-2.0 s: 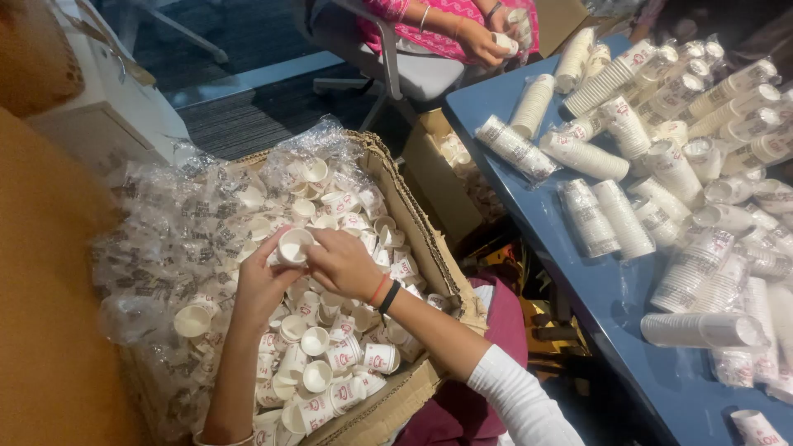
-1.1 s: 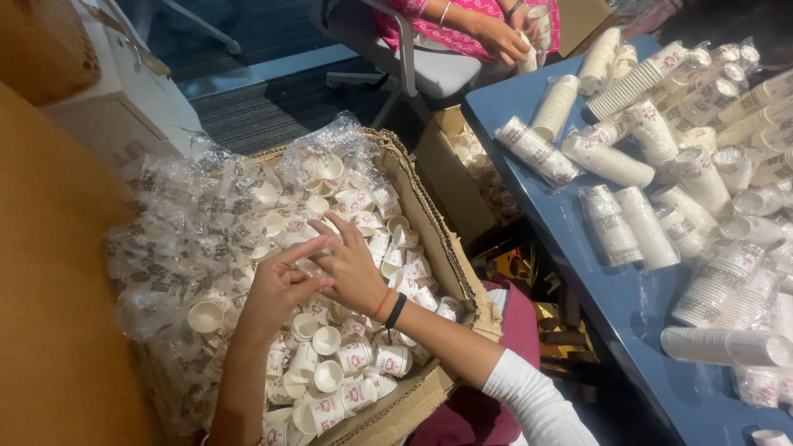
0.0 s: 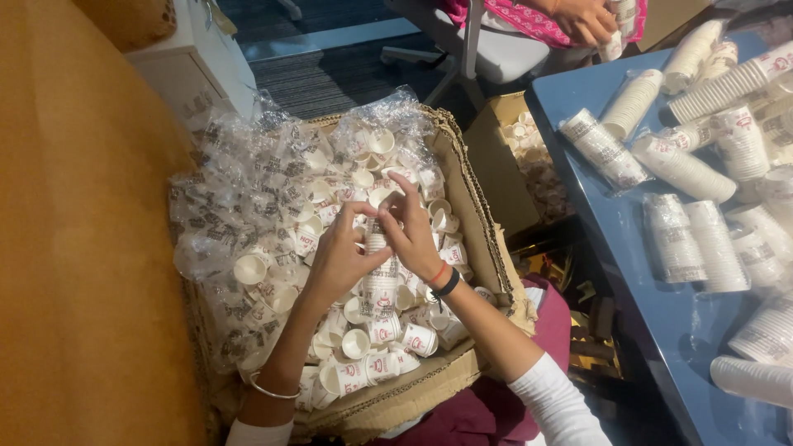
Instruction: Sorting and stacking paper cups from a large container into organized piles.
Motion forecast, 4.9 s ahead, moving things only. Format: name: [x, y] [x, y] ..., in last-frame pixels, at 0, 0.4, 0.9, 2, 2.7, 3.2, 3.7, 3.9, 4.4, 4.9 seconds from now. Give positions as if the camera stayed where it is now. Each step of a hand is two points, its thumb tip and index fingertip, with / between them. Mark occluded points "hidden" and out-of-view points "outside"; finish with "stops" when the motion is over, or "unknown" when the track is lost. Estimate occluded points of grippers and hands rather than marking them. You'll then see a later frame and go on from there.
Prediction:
plastic-wrapped stack of paper cups: [380, 266] [376, 266] [380, 258] outside [625, 424] [625, 424] [625, 424] [625, 424] [625, 424] hidden
left hand: [388, 252]/[372, 212] [386, 253]/[366, 217] [375, 244]/[371, 228] [309, 207]/[313, 210] [235, 216]/[242, 216] unknown
right hand: [381, 212]/[387, 175] [378, 214]/[369, 191] [419, 205]/[421, 175] outside outside [606, 324]/[667, 353] [369, 334]/[340, 280] [313, 353]/[274, 330] [270, 367]/[255, 344] [331, 331]/[308, 311]

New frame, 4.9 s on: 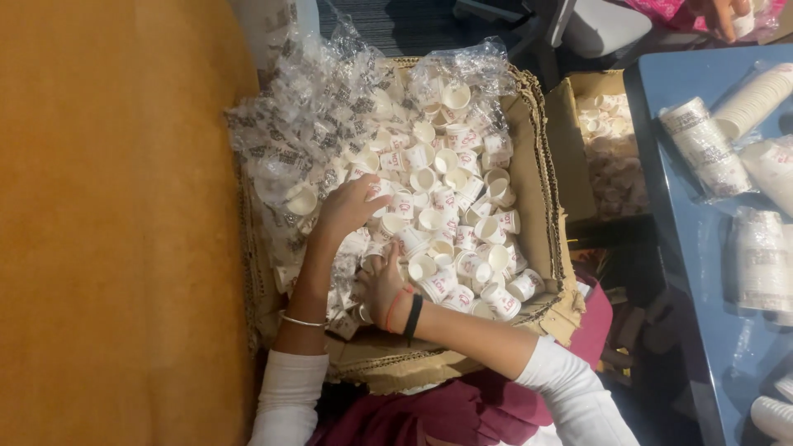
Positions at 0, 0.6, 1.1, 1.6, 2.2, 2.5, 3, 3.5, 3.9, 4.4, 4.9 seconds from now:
tall stack of white paper cups: hidden hidden hidden hidden [409, 202] [410, 202] [404, 199] [407, 197] [427, 203] [410, 192] [407, 186]
left hand: [388, 199]/[375, 180] [400, 199]/[385, 176] [408, 230]/[411, 194] [416, 213]/[405, 196] [415, 215]/[404, 198] [416, 212]/[404, 196] [415, 195]/[405, 187] [418, 201]/[406, 177] [433, 221]/[426, 182] [422, 199]/[414, 174] [420, 187]/[402, 177]
right hand: [392, 293]/[372, 269] [444, 193]/[431, 179] [454, 213]/[446, 194] [458, 229]/[445, 204] [482, 212]/[459, 204] [469, 241]/[459, 216] [461, 245]/[442, 217] [453, 189]/[450, 170] [439, 182]/[440, 165] [444, 180]/[434, 167] [458, 201]/[454, 198]

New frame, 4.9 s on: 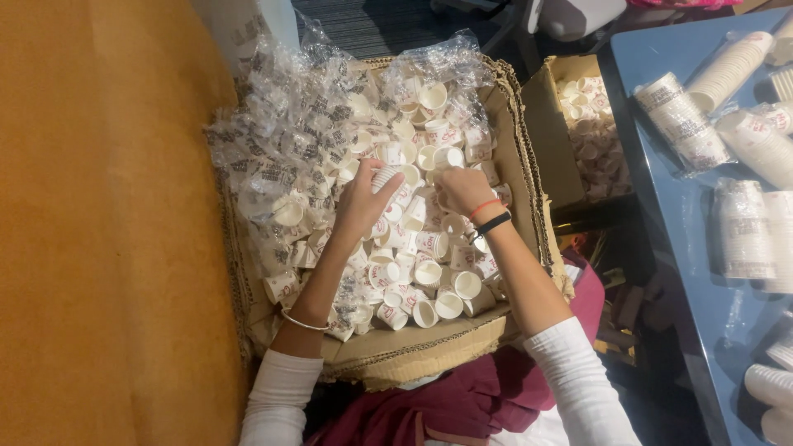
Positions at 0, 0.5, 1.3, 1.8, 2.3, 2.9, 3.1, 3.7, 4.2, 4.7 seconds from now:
tall stack of white paper cups: [389, 180] [404, 185] [386, 171] [388, 176] [382, 170] [384, 176] [383, 171] [403, 185] [405, 187] [379, 161]
left hand: [402, 179]/[384, 171] [412, 208]/[400, 172] [402, 178]/[387, 153] [404, 182]/[387, 155] [398, 176]/[380, 149] [398, 179]/[382, 150] [397, 177]/[383, 149] [417, 193]/[404, 161] [411, 201]/[401, 166] [385, 168]/[371, 132]
right hand: [443, 192]/[439, 189] [433, 167]/[436, 162] [452, 252]/[434, 256] [416, 300]/[412, 287] [438, 221]/[424, 215] [400, 316]/[383, 273] [416, 295]/[381, 276] [447, 152]/[438, 145] [414, 174]/[401, 162] [428, 186]/[409, 165]

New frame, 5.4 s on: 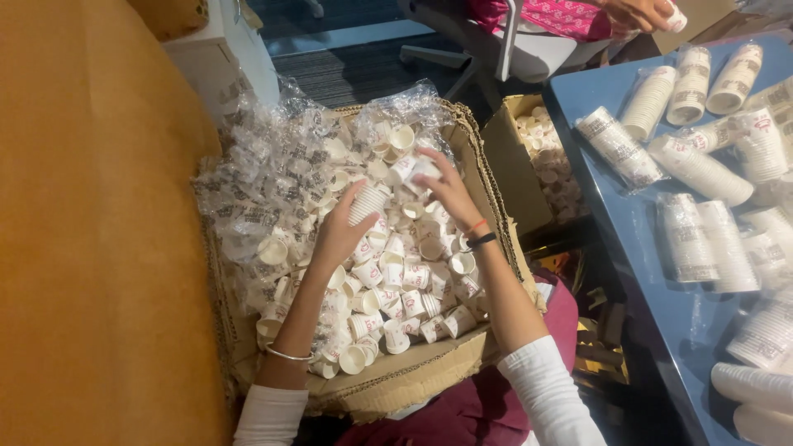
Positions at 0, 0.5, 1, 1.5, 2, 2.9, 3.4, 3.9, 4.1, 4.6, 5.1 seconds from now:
tall stack of white paper cups: [368, 204] [381, 216] [381, 220] [386, 206] [359, 220] [403, 175] [425, 132] [435, 143] [423, 130] [421, 145] [416, 225]
clear plastic sleeve: [403, 114] [403, 114] [403, 114] [403, 114] [403, 114] [403, 114] [403, 114] [403, 114] [388, 118] [385, 148] [391, 250]
left hand: [375, 215]/[361, 179] [392, 237]/[379, 188] [390, 236]/[380, 199] [388, 225]/[378, 193] [367, 203]/[351, 179] [352, 196]/[346, 182] [354, 201]/[349, 187] [350, 196]/[348, 187] [353, 200]/[352, 190] [352, 199]/[351, 190] [383, 221]/[384, 195]
right hand: [416, 184]/[416, 155] [415, 213]/[393, 193] [414, 228]/[386, 202] [403, 188]/[396, 179] [369, 261]/[374, 180] [401, 206]/[408, 146] [405, 156]/[452, 89] [426, 174]/[451, 97] [414, 155]/[444, 86] [417, 171]/[437, 104] [434, 253]/[397, 177]

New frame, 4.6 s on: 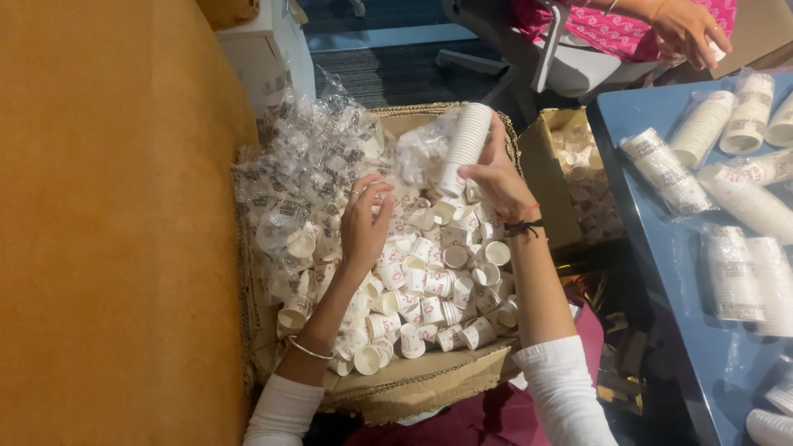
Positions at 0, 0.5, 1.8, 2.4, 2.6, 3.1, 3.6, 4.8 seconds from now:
tall stack of white paper cups: [465, 149] [454, 229] [460, 168] [467, 161] [470, 161] [490, 157] [449, 184] [408, 203]
clear plastic sleeve: [425, 149] [421, 250] [425, 231] [415, 210] [397, 196] [407, 207] stops
left hand: [391, 197]/[390, 188] [418, 221]/[421, 195] [400, 205]/[407, 206] [407, 213]/[414, 190] [399, 201]/[397, 198] [413, 214]/[414, 191] [414, 223]/[415, 191] [401, 218]/[405, 176]
right hand: [459, 174]/[485, 108] [470, 258]/[437, 179] [454, 204]/[470, 133] [456, 180]/[502, 136] [453, 184]/[506, 135] [461, 177]/[540, 141] [423, 206]/[500, 175] [415, 222]/[400, 203]

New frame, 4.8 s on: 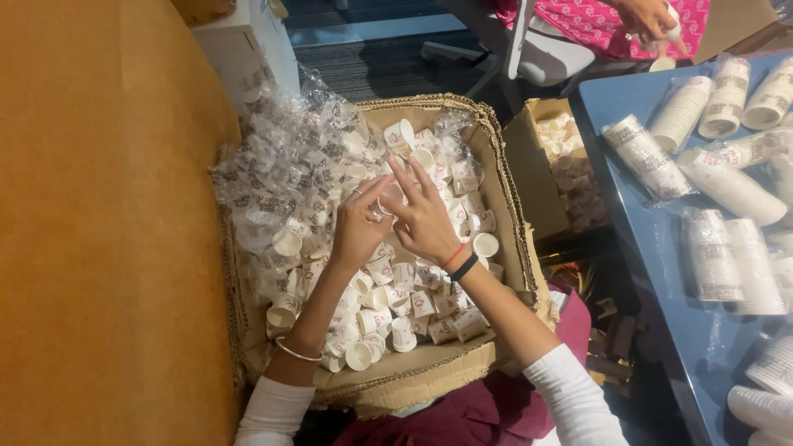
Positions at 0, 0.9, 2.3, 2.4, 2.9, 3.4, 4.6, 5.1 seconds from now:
tall stack of white paper cups: [392, 199] [413, 234] [398, 208] [396, 203] [418, 222] outside stops
clear plastic sleeve: [392, 207] [413, 234] [398, 208] [396, 203] [414, 222] outside stops
short stack of white paper cups: hidden hidden hidden hidden hidden hidden [396, 223] [421, 228]
left hand: [388, 215]/[390, 172] [425, 239]/[406, 181] [395, 205]/[384, 200] [389, 199]/[381, 199] [371, 185]/[369, 181] [373, 187]/[376, 183] [401, 223]/[395, 211] [408, 236]/[400, 188]
right hand: [401, 219]/[386, 200] [421, 188]/[428, 167] [414, 195]/[419, 157] [411, 197]/[409, 169] [436, 251]/[432, 238] [520, 227]/[494, 166] [415, 255]/[407, 234] [421, 234]/[398, 209]

